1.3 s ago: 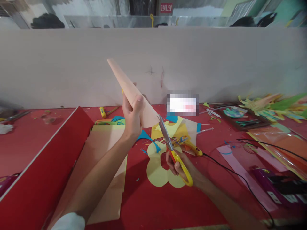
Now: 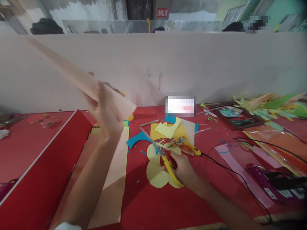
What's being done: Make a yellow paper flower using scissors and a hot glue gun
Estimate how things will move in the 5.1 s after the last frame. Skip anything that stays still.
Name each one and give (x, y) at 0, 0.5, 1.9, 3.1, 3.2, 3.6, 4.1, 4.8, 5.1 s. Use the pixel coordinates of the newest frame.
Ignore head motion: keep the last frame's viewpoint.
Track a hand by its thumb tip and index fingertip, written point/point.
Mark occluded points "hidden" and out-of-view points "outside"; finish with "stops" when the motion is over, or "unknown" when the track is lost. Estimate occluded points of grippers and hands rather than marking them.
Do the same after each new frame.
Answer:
peach paper cone: (89, 84) hidden (139, 118) stops
scissors with yellow and red handles: (162, 155) (124, 160) stops
yellow hot glue gun: (184, 143) (184, 143) (184, 143) (186, 137) (186, 137) (185, 139) (185, 139) (187, 142) (187, 144)
right hand: (159, 166)/(165, 162) (129, 167)/(131, 162) (183, 146)/(190, 144) (185, 142)/(191, 140) (185, 142)/(190, 141) (186, 143)/(189, 142) (191, 144)/(191, 143) (192, 145)/(195, 146) (192, 146)/(197, 148)

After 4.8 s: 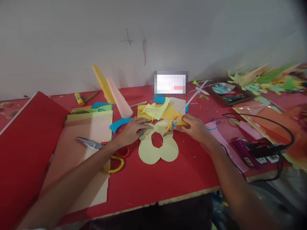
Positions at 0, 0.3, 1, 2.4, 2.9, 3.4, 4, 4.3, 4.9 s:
yellow hot glue gun: (175, 123) (175, 125) (177, 125) (164, 123) (161, 127) (161, 131) (166, 134) (164, 132) (163, 133)
left hand: (145, 129)/(153, 128) (146, 129)/(153, 129) (152, 139)/(154, 128) (148, 132)/(149, 130) (149, 133)/(148, 131) stops
right hand: (179, 125)/(183, 126) (180, 127)/(184, 128) (180, 128)/(184, 127) (173, 127)/(170, 127) (173, 129)/(168, 130) (173, 132)/(170, 134) (174, 133)/(174, 134) (166, 135)/(170, 131) (172, 134)/(171, 134)

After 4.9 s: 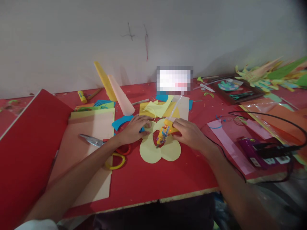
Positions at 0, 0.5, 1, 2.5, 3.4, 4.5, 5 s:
yellow hot glue gun: (165, 131) (170, 131) (175, 129) (178, 125) (175, 119) (166, 120) (163, 123)
right hand: (175, 132)/(173, 132) (179, 131)/(178, 132) (184, 129)/(184, 131) (185, 126)/(187, 128) (178, 122)/(181, 122) (177, 123)/(174, 124) (175, 125)/(171, 127)

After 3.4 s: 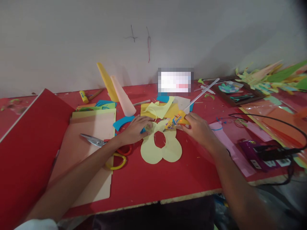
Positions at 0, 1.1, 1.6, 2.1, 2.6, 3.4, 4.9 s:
peach paper cone: (124, 97) (124, 97) (124, 97) (124, 97) (124, 97) (123, 98) (171, 100)
yellow hot glue gun: (177, 120) (167, 121) (164, 124) (181, 115) (194, 114) (201, 117) (201, 117)
left hand: (151, 132)/(151, 129) (149, 130)/(151, 130) (149, 130)/(151, 130) (147, 129)/(152, 128) (142, 125)/(149, 127) (128, 99)/(123, 94) (147, 92)/(145, 104)
right hand: (179, 123)/(182, 123) (178, 124)/(175, 125) (176, 127)/(172, 128) (179, 124)/(187, 121) (198, 116)/(200, 117) (185, 118)/(182, 119) (185, 102)/(185, 103)

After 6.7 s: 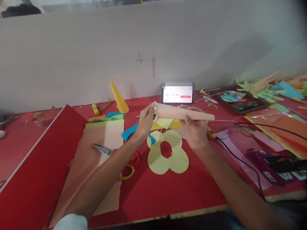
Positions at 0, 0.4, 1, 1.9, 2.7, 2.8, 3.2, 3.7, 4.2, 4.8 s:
peach paper cone: (180, 113) (177, 115) (177, 115) (177, 114) (177, 114) (176, 114) (175, 115) (190, 113) stops
curved blue paper scrap: (131, 131) (131, 131) (131, 131) (131, 131) (131, 131) (131, 131) (131, 131) (131, 131) (131, 131) (142, 126)
left hand: (156, 102)/(157, 113) (160, 106)/(154, 117) (158, 104)/(154, 116) (158, 104)/(157, 114) (155, 103)/(154, 114) (157, 104)/(154, 115) (155, 103)/(153, 115) (151, 133)/(151, 130) (150, 138)/(151, 136) (146, 130)/(152, 129)
right hand: (185, 116)/(191, 111) (185, 116)/(187, 112) (182, 118)/(187, 113) (185, 116)/(188, 112) (183, 117)/(187, 113) (182, 118)/(186, 113) (181, 119)/(185, 114) (196, 109)/(199, 106) stops

